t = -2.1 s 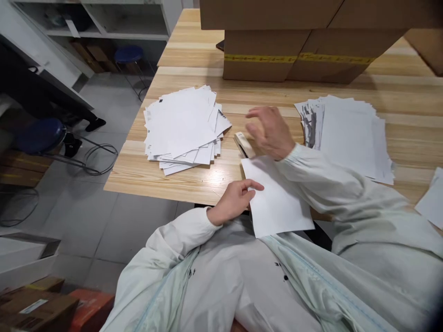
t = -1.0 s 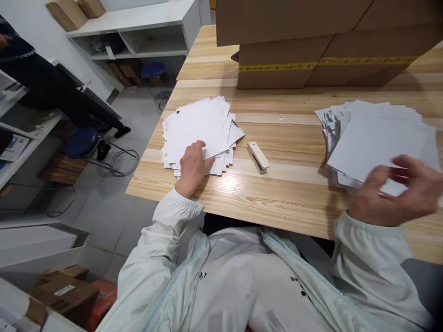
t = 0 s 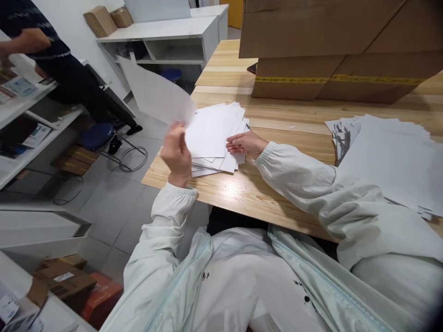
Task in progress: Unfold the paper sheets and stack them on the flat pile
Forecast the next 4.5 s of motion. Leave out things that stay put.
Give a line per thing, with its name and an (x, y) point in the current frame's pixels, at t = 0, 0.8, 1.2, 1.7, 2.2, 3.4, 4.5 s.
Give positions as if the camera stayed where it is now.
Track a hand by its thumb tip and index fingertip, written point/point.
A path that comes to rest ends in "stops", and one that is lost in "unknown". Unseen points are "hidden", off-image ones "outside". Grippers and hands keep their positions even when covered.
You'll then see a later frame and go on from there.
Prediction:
white printed paper sheet: (159, 95) (204, 133) (203, 134) (202, 134) (241, 171) hidden (284, 185)
white paper sheet: hidden hidden hidden hidden (245, 176) (255, 182) (279, 177)
left hand: (183, 134)/(185, 134) (198, 151)/(202, 133) (199, 154)/(207, 148) (206, 153)/(206, 147) (245, 207)/(252, 206) (237, 170)/(242, 165) (251, 176)/(262, 172)
right hand: (230, 145)/(228, 141) (224, 143)/(222, 138) (218, 142)/(219, 138) (217, 140)/(215, 137) (243, 157)/(245, 162) unknown

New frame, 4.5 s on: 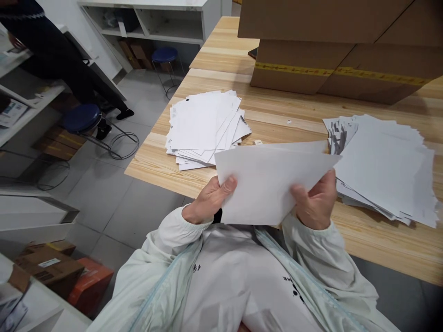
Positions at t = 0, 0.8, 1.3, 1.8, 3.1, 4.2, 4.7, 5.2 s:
white printed paper sheet: (270, 186) (275, 176) (294, 219) (291, 201) (285, 212) (389, 168) (392, 164) (383, 166)
white paper sheet: (267, 177) (275, 176) (294, 219) (291, 201) (285, 212) (389, 168) (398, 163) hidden
left hand: (235, 175)/(249, 170) (247, 179)/(246, 168) (275, 219)/(283, 218) (266, 195)/(275, 187) (262, 199)/(271, 191) (350, 151)/(326, 141) (392, 176)/(354, 151) (212, 151)/(211, 136)
right hand: (289, 185)/(296, 172) (268, 185)/(275, 181) (315, 207)/(318, 186) (305, 179)/(295, 175) (275, 133)/(272, 119) outside (415, 171)/(394, 158) (297, 195)/(295, 181)

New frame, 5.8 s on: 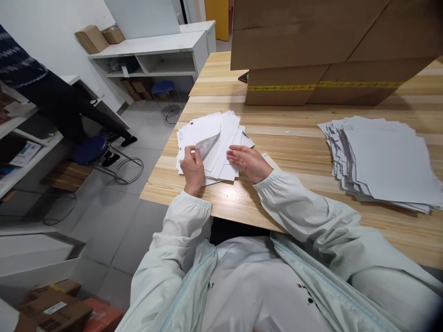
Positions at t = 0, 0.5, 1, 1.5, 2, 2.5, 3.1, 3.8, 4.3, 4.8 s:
white sheet with printed tables: (202, 139) (201, 142) (203, 140) (200, 150) (200, 153) (200, 152) stops
left hand: (196, 151)/(198, 149) (211, 164)/(210, 154) (204, 160)/(207, 169) (210, 169)/(204, 183) (222, 181)/(219, 167) (223, 180)/(220, 168) (221, 178)/(218, 168) (220, 176)/(218, 167) (221, 171)/(220, 168) (220, 173)/(219, 170)
right hand: (231, 152)/(231, 149) (225, 148)/(225, 144) (224, 149)/(223, 145) (221, 156)/(222, 155) (218, 156)/(223, 155) (219, 155)/(223, 155) (218, 157)/(223, 154) (219, 164)/(220, 154) (215, 167)/(218, 155) (217, 162)/(219, 155)

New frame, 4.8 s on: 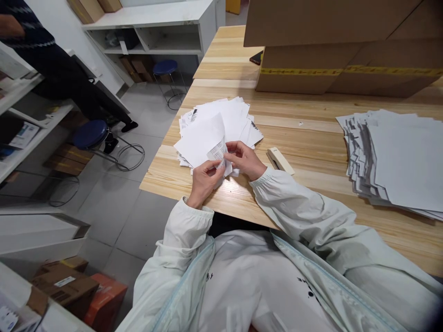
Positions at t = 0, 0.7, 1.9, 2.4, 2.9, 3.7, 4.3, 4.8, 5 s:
white sheet with printed tables: (201, 140) (211, 149) (129, 210) (175, 208) (276, 180) (286, 187) (331, 227) (323, 208) (327, 213)
white paper sheet: hidden (221, 159) (283, 174) (280, 178) (289, 184) (294, 194) (337, 230) (328, 209) (332, 214)
left hand: (225, 167)/(224, 163) (229, 192)/(234, 192) (173, 167)/(182, 173) (207, 165)/(216, 176) (243, 163)/(237, 168) (248, 182)/(246, 177) (322, 234)/(324, 234) (296, 208)/(305, 199) (299, 209)/(304, 198)
right hand: (222, 155)/(225, 146) (238, 139)/(231, 148) (303, 162)/(296, 172) (301, 163)/(304, 183) (352, 168)/(286, 174) (294, 185)/(285, 175) (346, 206)/(340, 189) (344, 195)/(347, 174) (362, 162)/(345, 150)

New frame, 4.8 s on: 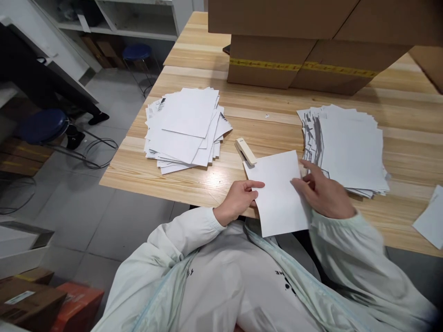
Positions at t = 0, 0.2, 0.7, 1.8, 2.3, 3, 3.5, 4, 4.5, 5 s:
white sheet with printed tables: (278, 193) (279, 197) (279, 206) (352, 147) (349, 152) stops
white paper sheet: (278, 193) (279, 197) (279, 204) (352, 147) (352, 145) hidden hidden hidden hidden hidden
white paper sheet: (188, 113) (188, 113) (188, 113) (188, 113) (185, 109) (183, 117) (174, 124) (172, 124) (183, 125) (183, 125)
left hand: (257, 195)/(265, 186) (259, 196)/(264, 186) (259, 193)/(265, 183) (201, 161)/(208, 156) (193, 137)/(202, 130) (175, 131)/(189, 126) (195, 159)/(192, 147) (190, 161)/(192, 148) (190, 154)/(188, 166) (194, 163)/(198, 161)
right hand: (296, 180)/(299, 162) (303, 149)/(293, 139) (226, 141)/(221, 131) (371, 152)/(369, 151) (253, 174)/(253, 162) (231, 177)/(226, 169) (231, 176)/(227, 169) (231, 176)/(227, 169) (216, 167)/(212, 167) (201, 157)/(202, 161)

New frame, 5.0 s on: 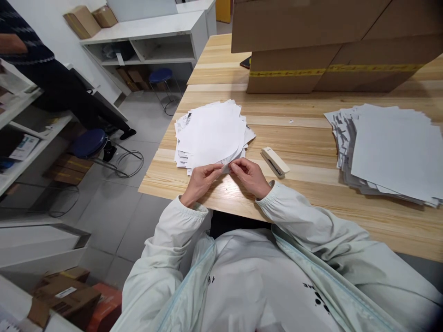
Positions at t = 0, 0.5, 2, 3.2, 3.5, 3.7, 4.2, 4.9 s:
white paper sheet: (213, 136) (213, 134) (201, 136) (249, 184) (263, 190) (265, 192) (274, 194) (329, 193)
white paper sheet: hidden hidden hidden (248, 182) (259, 190) (261, 192) (265, 166) (263, 192)
left hand: (224, 170)/(226, 168) (224, 164)/(220, 176) (209, 154)/(211, 156) (234, 173)/(224, 160) (245, 180)/(238, 166) (247, 180)/(239, 168) (229, 172)/(250, 176) (238, 176)/(246, 172)
right hand: (231, 165)/(230, 169) (229, 163)/(229, 170) (228, 161)/(236, 153) (273, 189)/(272, 164) (280, 180)/(284, 160) (283, 180)/(286, 161) (288, 184)/(283, 185) (330, 170)/(325, 187)

